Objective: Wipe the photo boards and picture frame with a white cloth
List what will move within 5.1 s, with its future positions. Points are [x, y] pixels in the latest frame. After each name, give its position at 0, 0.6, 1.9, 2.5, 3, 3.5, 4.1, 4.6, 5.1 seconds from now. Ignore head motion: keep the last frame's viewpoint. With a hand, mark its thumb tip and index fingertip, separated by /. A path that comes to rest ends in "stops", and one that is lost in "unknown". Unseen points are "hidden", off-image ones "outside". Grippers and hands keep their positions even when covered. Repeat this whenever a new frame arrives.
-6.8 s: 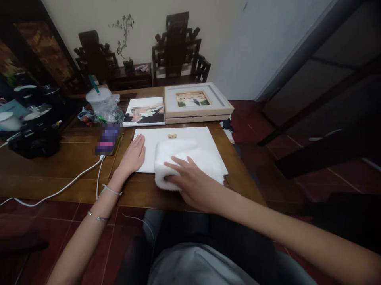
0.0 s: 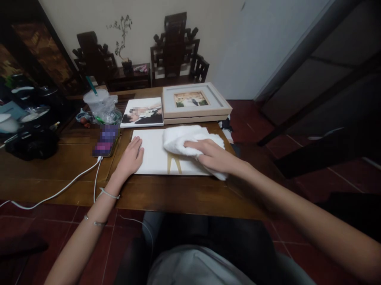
white cloth: [190, 143] [187, 163] [171, 155] [171, 171] [167, 137] [162, 162] [151, 130] [197, 128] [207, 153]
left hand: [143, 149]/[144, 141] [143, 149]/[145, 141] [142, 149]/[145, 140] [141, 148]/[145, 140] [139, 144]/[143, 138] [136, 140]/[143, 138] [143, 148]/[146, 142] stops
right hand: [198, 156]/[179, 153] [187, 186]/[166, 179] [170, 171]/[156, 168] [167, 192]/[157, 194] [159, 150]/[148, 147] [177, 175]/[162, 183] [149, 140]/[138, 139] [203, 134]/[184, 127] [226, 177]/[196, 171]

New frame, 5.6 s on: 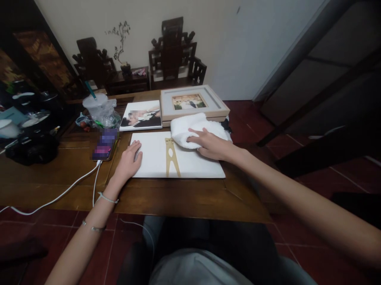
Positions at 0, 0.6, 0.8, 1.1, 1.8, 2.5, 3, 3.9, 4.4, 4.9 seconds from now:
white cloth: [195, 133] [205, 154] [197, 137] [204, 154] [194, 136] [190, 156] [179, 149] [172, 151] [168, 147] [168, 163]
right hand: [203, 148]/[184, 143] [220, 174]/[194, 171] [192, 154]/[182, 149] [202, 177]/[188, 172] [180, 147]/[175, 142] [189, 176]/[173, 169] [173, 173]/[160, 168] [164, 173]/[153, 167] [163, 167]/[151, 161] [163, 191]/[154, 186]

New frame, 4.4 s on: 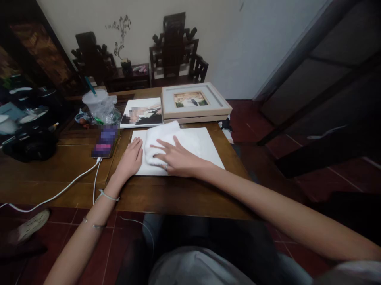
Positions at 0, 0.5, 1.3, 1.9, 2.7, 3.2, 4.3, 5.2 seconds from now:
white cloth: [170, 145] [169, 161] [157, 141] [174, 140] [179, 130] [210, 158] hidden [194, 162]
left hand: [142, 149]/[144, 141] [141, 150]/[145, 140] [131, 140]/[135, 135] [143, 148]/[146, 142] stops
right hand: [164, 165]/[152, 159] [164, 189]/[155, 183] [145, 159]/[141, 154] [159, 150]/[156, 147] [167, 120]/[171, 127] [210, 173]/[203, 174] unknown

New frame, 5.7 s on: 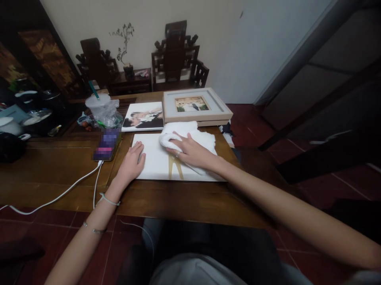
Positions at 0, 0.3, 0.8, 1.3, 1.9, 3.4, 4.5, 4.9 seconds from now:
white cloth: [185, 140] [180, 152] [180, 150] [175, 156] [167, 139] [165, 173] [191, 135] [210, 156]
left hand: [144, 154]/[147, 147] [144, 154]/[147, 147] [144, 154]/[147, 146] [144, 154]/[145, 145] [143, 153]/[146, 145] [134, 142]/[139, 139] [144, 152]/[147, 148] [145, 152]/[146, 147]
right hand: [169, 150]/[164, 147] [173, 174]/[162, 170] [171, 165]/[163, 160] [167, 180]/[156, 174] [152, 156]/[149, 151] [159, 196]/[153, 195] [187, 131]/[183, 136] [211, 176]/[196, 174]

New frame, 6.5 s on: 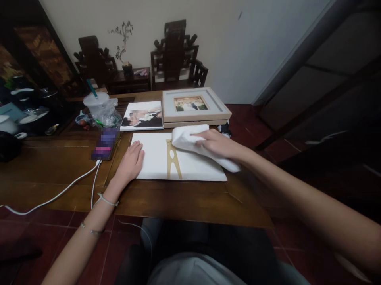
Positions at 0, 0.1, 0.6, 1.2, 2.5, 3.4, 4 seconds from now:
white cloth: [198, 142] [190, 139] [198, 176] [180, 141] [174, 172] [157, 169] [152, 137]
left hand: [143, 152]/[144, 145] [143, 152]/[143, 143] [143, 153]/[143, 144] [143, 153]/[144, 144] [143, 152]/[144, 144] [128, 140]/[135, 135] [144, 151]/[146, 146]
right hand: [196, 144]/[187, 147] [184, 138]/[177, 143] [201, 195]/[187, 197] [172, 159]/[161, 155] [166, 200]/[157, 195] [154, 191]/[144, 189] [142, 138]/[137, 140]

